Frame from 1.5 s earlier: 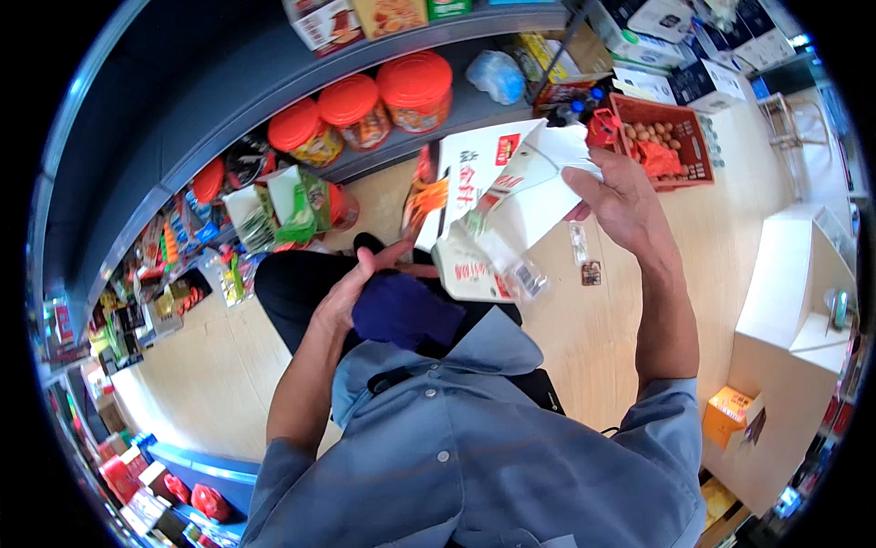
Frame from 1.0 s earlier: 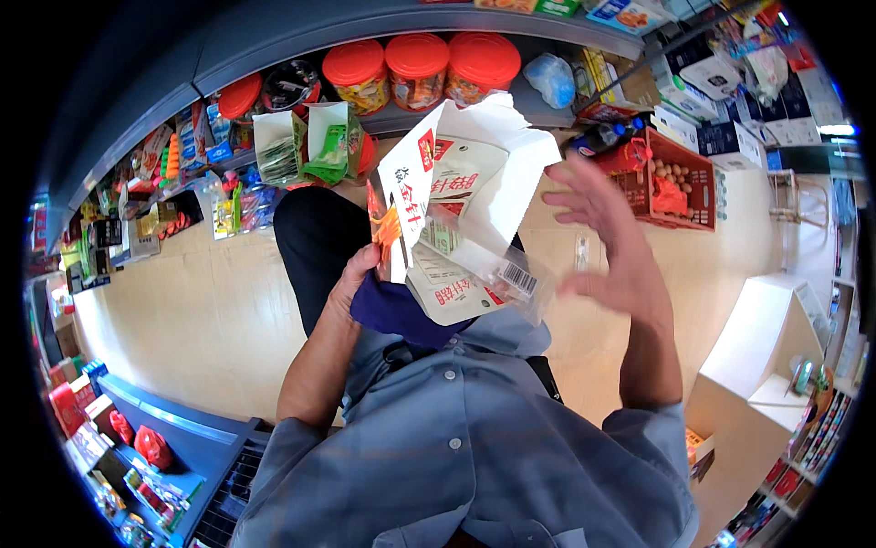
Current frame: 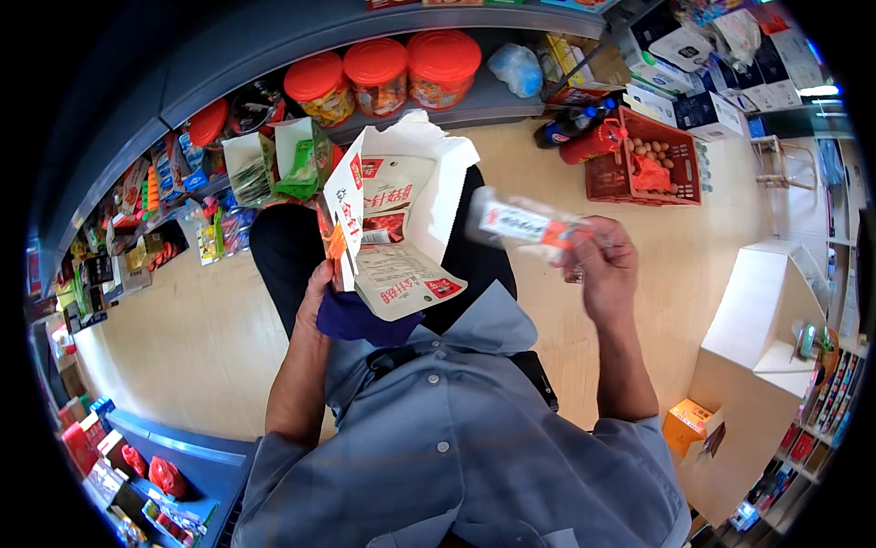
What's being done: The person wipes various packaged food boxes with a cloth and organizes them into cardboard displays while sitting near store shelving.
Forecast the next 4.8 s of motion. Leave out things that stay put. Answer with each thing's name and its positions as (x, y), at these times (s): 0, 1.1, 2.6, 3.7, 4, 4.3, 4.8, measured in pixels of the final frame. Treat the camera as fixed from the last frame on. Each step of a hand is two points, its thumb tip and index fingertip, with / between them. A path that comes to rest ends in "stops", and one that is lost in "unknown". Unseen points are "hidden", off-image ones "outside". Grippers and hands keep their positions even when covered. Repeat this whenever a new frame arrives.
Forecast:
white cardboard snack display box: (397, 208) (435, 224) (442, 238) (447, 247) (439, 244) stops
dark purple cloth: (364, 321) (386, 340) (377, 339) (379, 341) (379, 340) (386, 340) (387, 341)
white and red snack pouch: (405, 281) (452, 257) (420, 282) (428, 304) (447, 287) (451, 303) (444, 301)
left hand: (323, 264)/(368, 244) (357, 277)/(404, 261) (348, 270)/(412, 253) (353, 277)/(412, 258) (351, 279)/(411, 254) (361, 287)/(411, 260) (363, 278)/(414, 258)
right hand: (582, 237)/(581, 226) (488, 253)/(497, 237) (468, 305)/(465, 293) (459, 325)/(446, 297) (477, 281)/(483, 236) (464, 264)/(470, 218) (460, 257)/(454, 229)

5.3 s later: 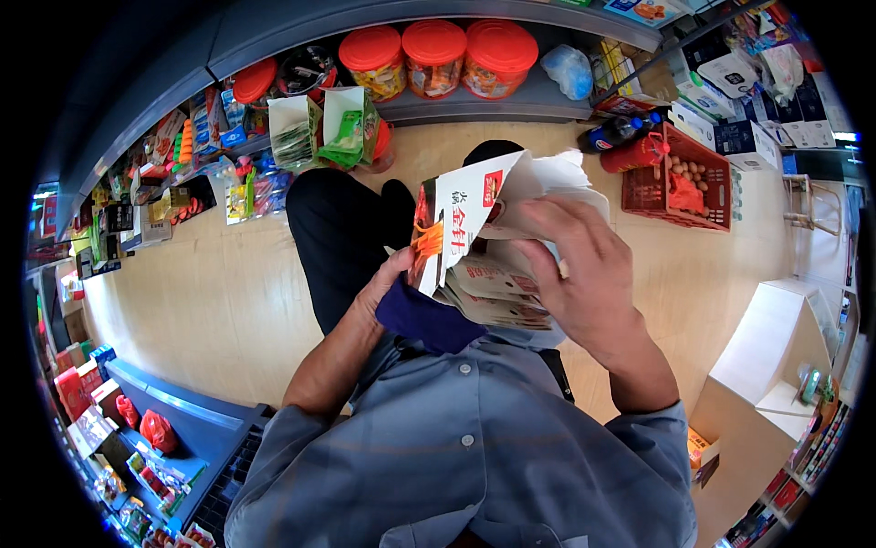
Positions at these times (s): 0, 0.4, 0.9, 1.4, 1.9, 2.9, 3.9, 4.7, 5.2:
white cardboard snack display box: (486, 223) (490, 227) (481, 223) (486, 219) (493, 201) (489, 206) (478, 199) (425, 102) (496, 127)
dark purple cloth: (424, 319) (409, 320) (411, 320) (418, 316) (431, 313) (409, 306) (423, 305) (460, 234) (424, 187)
white and red snack pouch: hidden (497, 241) (513, 242) (472, 280) (495, 278) (482, 293) hidden hidden hidden
left hand: (407, 247)/(461, 237) (395, 247)/(454, 242) (396, 243)/(453, 242) (398, 243)/(455, 240) (410, 232)/(461, 229) (398, 234)/(458, 226) (393, 232)/(446, 222) (387, 182)/(428, 163) (439, 208)/(449, 170)
right hand: (524, 250)/(528, 224) (497, 315)/(503, 280) (575, 256)/(575, 232) (497, 312)/(504, 267) (524, 299)/(533, 289) (515, 325)/(532, 286) (498, 292)/(480, 262) (447, 256)/(485, 203) (440, 232)/(421, 166)

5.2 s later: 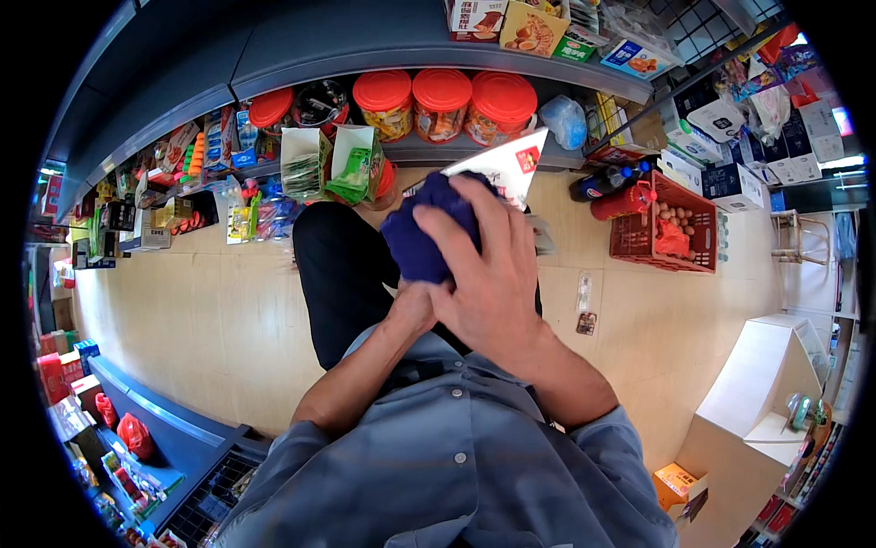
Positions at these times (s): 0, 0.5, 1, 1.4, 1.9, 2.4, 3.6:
white cardboard snack display box: (495, 178) (471, 246) (457, 273) (435, 207) (437, 150) (385, 110) outside
dark purple cloth: (431, 230) (628, 198) (518, 194) (533, 217) (479, 298) (542, 258) (586, 284)
left hand: (440, 250)/(451, 215) (389, 251)/(449, 246) (406, 263)/(458, 270) (396, 241)/(480, 253) (378, 209)/(453, 194) (325, 161)/(399, 150) outside
right hand: (441, 271)/(432, 212) (663, 203)/(648, 160) (520, 205)/(498, 192) (559, 227)/(556, 180) (450, 326)/(518, 272) (553, 249)/(562, 215) (606, 277)/(600, 261)

